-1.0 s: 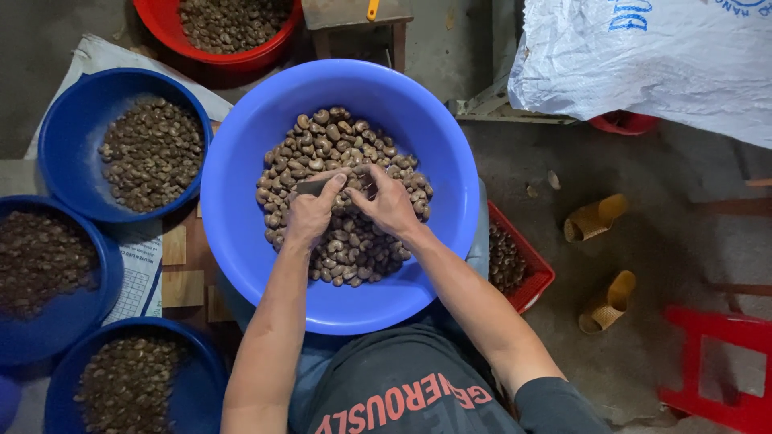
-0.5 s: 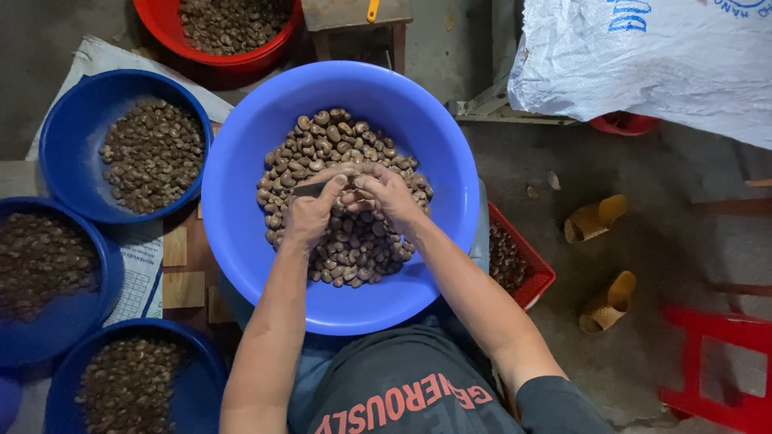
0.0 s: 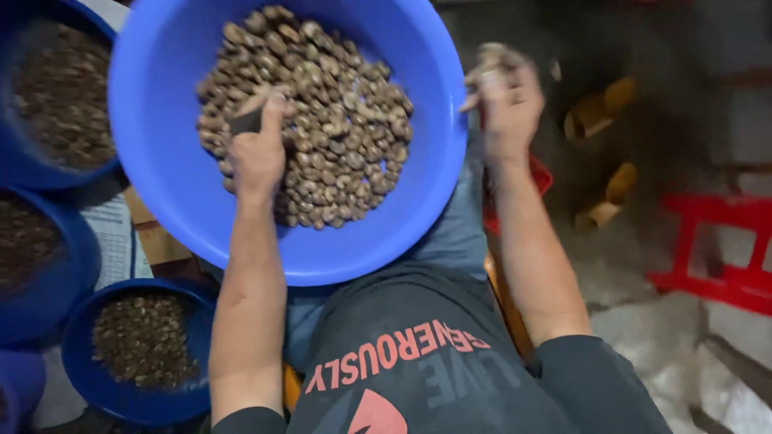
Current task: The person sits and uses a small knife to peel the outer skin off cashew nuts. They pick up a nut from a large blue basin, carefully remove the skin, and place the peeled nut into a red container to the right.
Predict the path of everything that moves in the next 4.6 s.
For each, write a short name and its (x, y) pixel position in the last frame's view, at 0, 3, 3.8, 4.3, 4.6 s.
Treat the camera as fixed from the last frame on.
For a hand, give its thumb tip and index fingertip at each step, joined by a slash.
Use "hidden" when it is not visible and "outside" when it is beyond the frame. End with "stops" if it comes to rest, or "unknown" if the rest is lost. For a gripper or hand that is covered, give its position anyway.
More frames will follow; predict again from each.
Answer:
left hand: (274, 98)/(288, 102) (301, 116)/(302, 119) (248, 96)/(251, 95) (281, 92)/(287, 80) (282, 99)/(286, 90)
right hand: (481, 74)/(493, 48) outside (305, 101)/(292, 88) (305, 90)/(295, 80) (300, 99)/(292, 78)

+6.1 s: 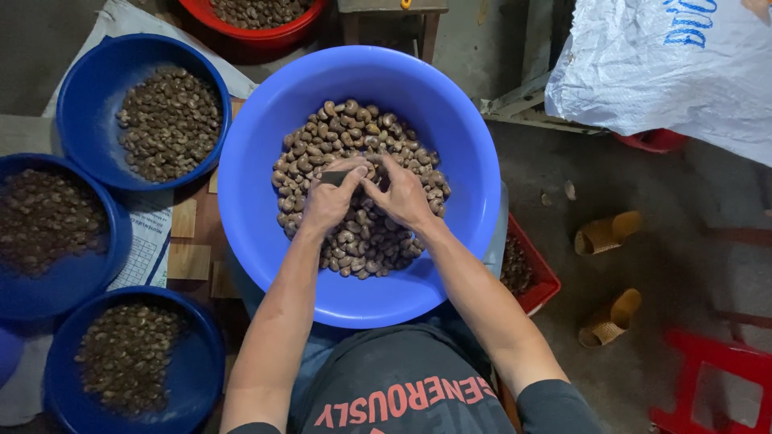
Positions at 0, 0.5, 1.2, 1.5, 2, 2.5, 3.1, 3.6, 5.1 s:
small dark peeling knife: (337, 177) (329, 172) (332, 174) (327, 173) (324, 171) (324, 171) (327, 174) (321, 169) (336, 174)
left hand: (366, 163)/(368, 161) (355, 162)/(363, 159) (366, 157)/(370, 153) (361, 156)/(367, 153) (351, 153)/(360, 147) (351, 153)/(357, 148) (358, 158)/(363, 150) (355, 150)/(362, 149) (347, 162)/(348, 157)
right hand: (362, 174)/(368, 158) (367, 174)/(365, 165) (376, 166)/(363, 152) (378, 163)/(364, 148) (371, 165)/(362, 146) (376, 162)/(368, 141) (368, 166)/(367, 144) (371, 165)/(365, 149) (370, 182)/(371, 168)

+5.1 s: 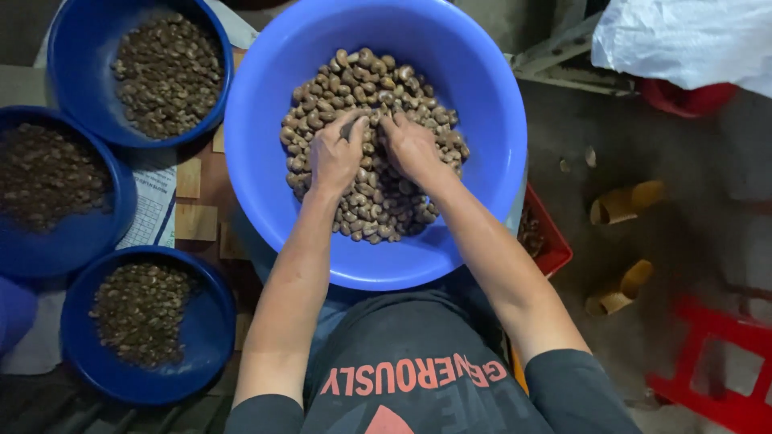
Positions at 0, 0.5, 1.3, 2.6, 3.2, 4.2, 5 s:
left hand: (360, 115)/(361, 110) (375, 109)/(381, 102) (376, 108)/(381, 101) (375, 109)/(379, 106) (380, 113)/(379, 108) (375, 111)/(382, 107) (377, 108)/(382, 102)
right hand: (382, 140)/(384, 124) (387, 115)/(383, 98) (378, 123)/(381, 99) (380, 120)/(384, 100) (379, 122)/(385, 101) (380, 123)/(386, 105) (385, 117)/(385, 108)

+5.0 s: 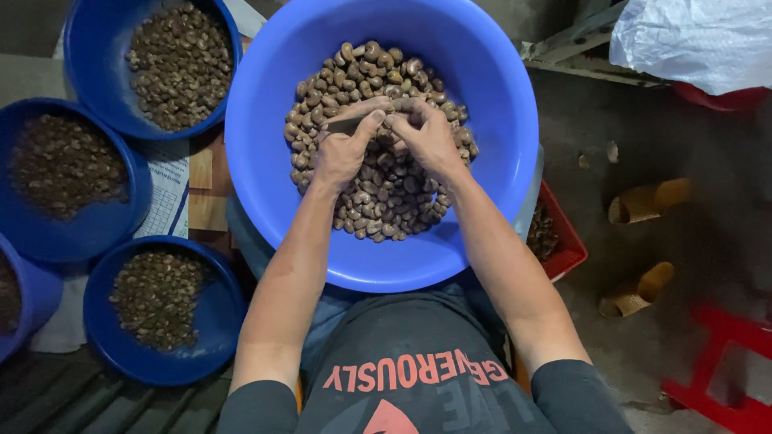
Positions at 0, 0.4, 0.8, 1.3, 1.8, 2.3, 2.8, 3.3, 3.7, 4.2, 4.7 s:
small dark peeling knife: (345, 125) (344, 122) (339, 121) (342, 124) (341, 121) (346, 122) (353, 122) (355, 123) (365, 121) (358, 128) (350, 123)
left hand: (380, 108)/(386, 100) (380, 112)/(388, 102) (379, 102)/(383, 94) (383, 107)/(386, 100) (376, 108)/(383, 102) (377, 110)/(379, 106) (385, 114)/(363, 125) (378, 116)/(380, 110) (377, 112)/(380, 102) (376, 109)/(385, 102) (382, 103)/(394, 98)
right hand: (389, 115)/(390, 106) (392, 116)/(382, 106) (386, 108)/(381, 94) (389, 109)/(384, 89) (386, 116)/(381, 91) (394, 111)/(385, 94) (582, 153)/(597, 147) (590, 199)/(604, 188) (420, 139)/(418, 119) (393, 121)/(395, 120) (393, 115)/(396, 108)

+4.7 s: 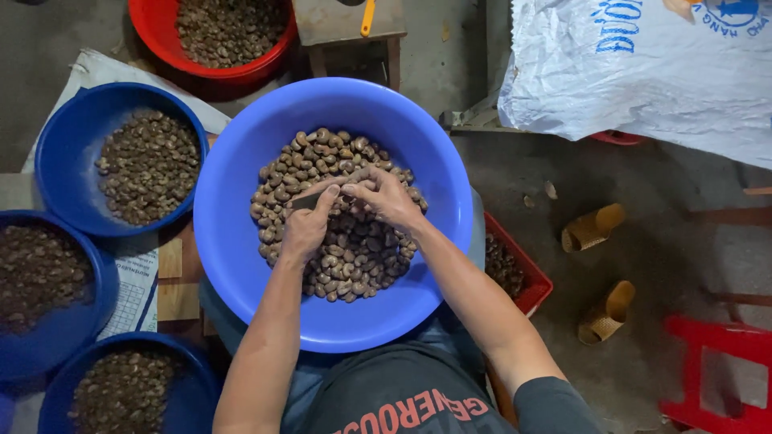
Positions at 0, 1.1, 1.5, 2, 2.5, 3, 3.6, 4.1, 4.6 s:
small dark peeling knife: (309, 200) (305, 200) (304, 199) (299, 200) (302, 199) (296, 198) (295, 198) (293, 197) (321, 200)
cashew nut: (344, 186) (346, 186) (342, 185) (346, 185) (345, 188) (342, 184) (342, 182) (353, 170) hidden
left hand: (334, 181)/(345, 175) (333, 184)/(341, 176) (330, 182)/(339, 175) (329, 182)/(336, 176) (329, 184)/(336, 177) (325, 182)/(334, 177) (324, 181)/(332, 172) (319, 180)/(327, 172) (341, 186)/(342, 181)
right hand: (347, 189)/(349, 182) (349, 186)/(342, 179) (348, 187)/(339, 179) (350, 185)/(340, 175) (344, 192)/(340, 175) (346, 187)/(344, 179) (350, 184)/(348, 176) (358, 174)/(358, 167) (522, 217)/(545, 223)

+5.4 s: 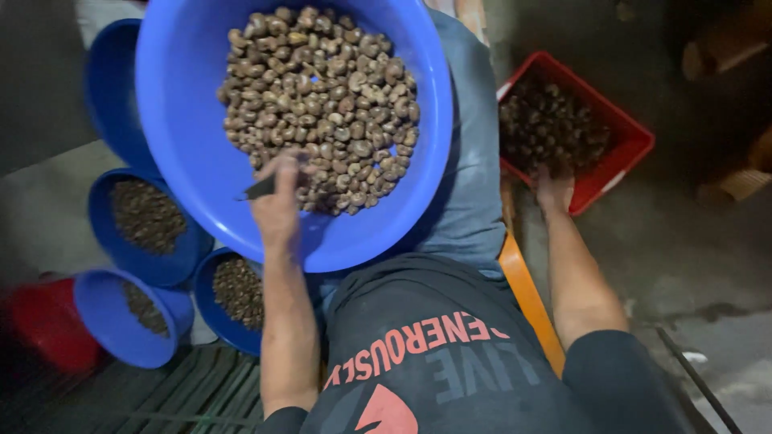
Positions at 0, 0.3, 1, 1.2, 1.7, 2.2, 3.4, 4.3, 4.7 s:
small dark peeling knife: (262, 188) (302, 198) (202, 135) (211, 117) (225, 81) (213, 105) (210, 101) (205, 103) (200, 106)
cashew nut: hidden hidden hidden hidden hidden (263, 71) (236, 81) stops
left hand: (293, 160)/(300, 159) (335, 178)/(338, 167) (224, 110)/(231, 101) (215, 95)/(223, 84) (219, 73)/(213, 57) (215, 80)/(224, 63) (216, 78)/(231, 64) (213, 73)/(227, 59) (212, 75)/(224, 61)
right hand: (534, 163)/(546, 164) (530, 165)/(528, 174) (399, 61)/(395, 48) (272, 91)/(265, 70) (241, 60)/(218, 40) (263, 75)/(268, 58) (233, 82)/(240, 66) (234, 85)/(231, 64) (234, 79)/(242, 66)

